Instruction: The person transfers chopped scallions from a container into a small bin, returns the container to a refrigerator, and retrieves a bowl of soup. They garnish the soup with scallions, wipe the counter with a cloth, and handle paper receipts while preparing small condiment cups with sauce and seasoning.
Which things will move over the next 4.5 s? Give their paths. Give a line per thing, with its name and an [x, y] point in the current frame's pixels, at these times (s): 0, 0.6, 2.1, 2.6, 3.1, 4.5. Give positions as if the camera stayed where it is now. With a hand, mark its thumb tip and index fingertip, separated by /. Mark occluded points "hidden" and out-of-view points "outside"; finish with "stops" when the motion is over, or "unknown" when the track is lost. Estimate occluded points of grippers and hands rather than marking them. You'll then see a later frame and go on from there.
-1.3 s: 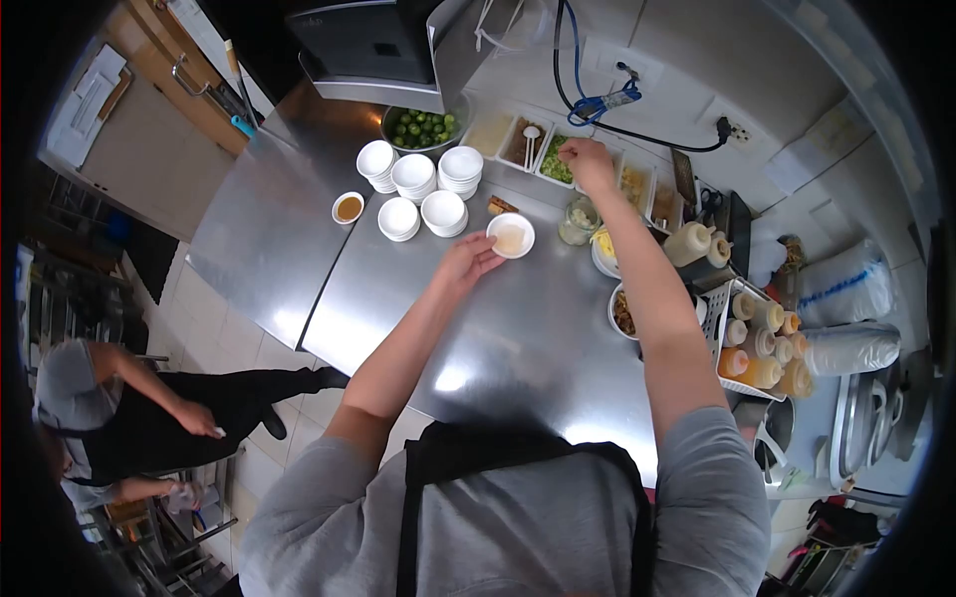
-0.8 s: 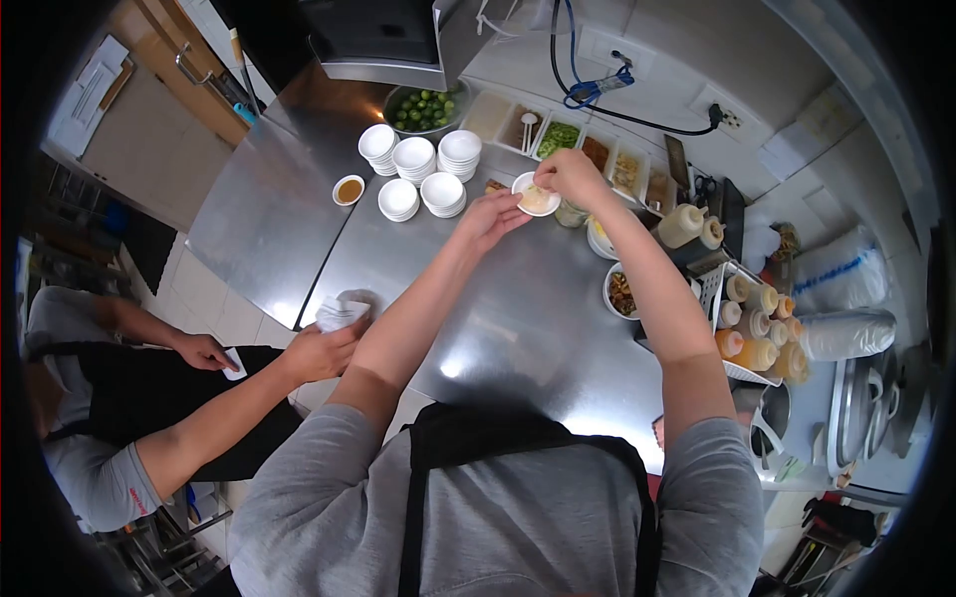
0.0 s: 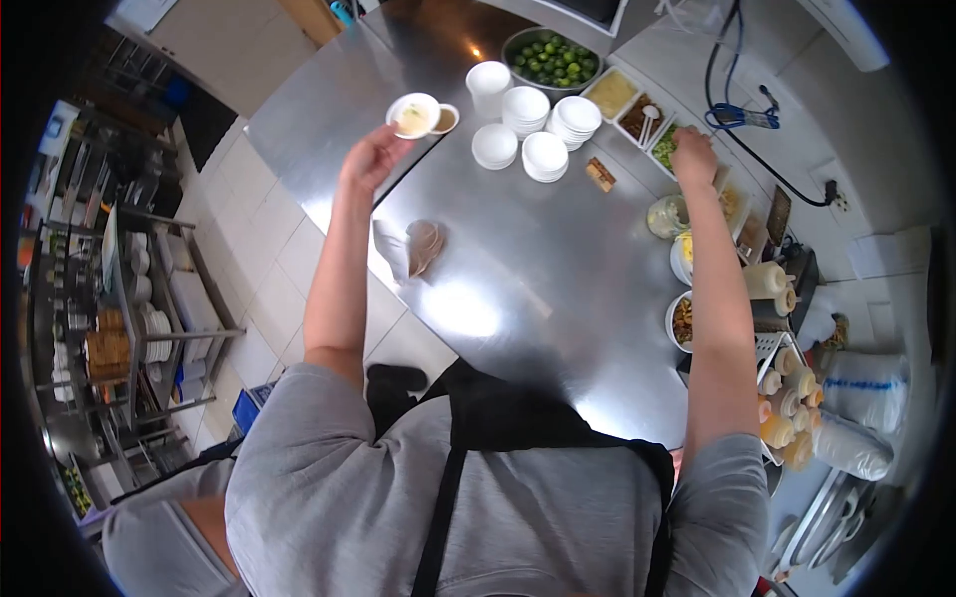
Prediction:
small white cup of pale sauce: [414, 115] [411, 146] stops
white paper receipt: [391, 249] [391, 249] [700, 371] [704, 400] [794, 526] [724, 486]
clear plastic bag with brown food: [424, 246] [424, 246] [614, 362] [644, 346] [593, 398] [724, 443]
left hand: [393, 121]/[403, 120] [385, 147]/[385, 151] [635, 395]/[631, 389] [655, 410]/[644, 399] [642, 467]/[606, 474] [715, 475]/[729, 465]
right hand: [681, 136]/[680, 132] [682, 229]/[684, 224] [715, 368]/[703, 364] [730, 395]/[711, 391] [800, 472]/[794, 461] [717, 490]/[747, 484]

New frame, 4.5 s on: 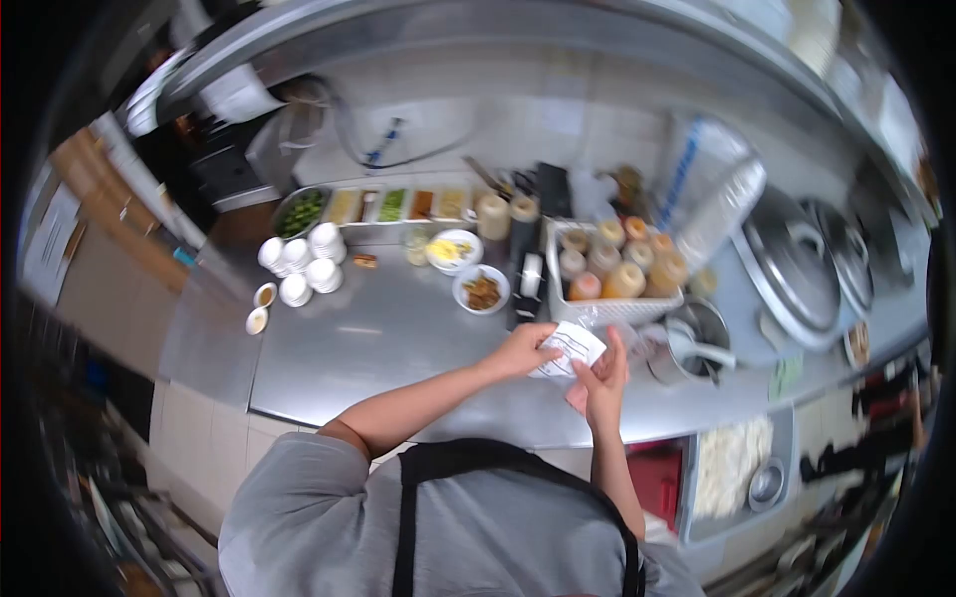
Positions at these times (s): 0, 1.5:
white paper receipt: [571, 349] [194, 69]
left hand: [561, 352]/[569, 335] [174, 63]/[172, 67]
right hand: [578, 360]/[607, 331] [473, 381]/[484, 352]

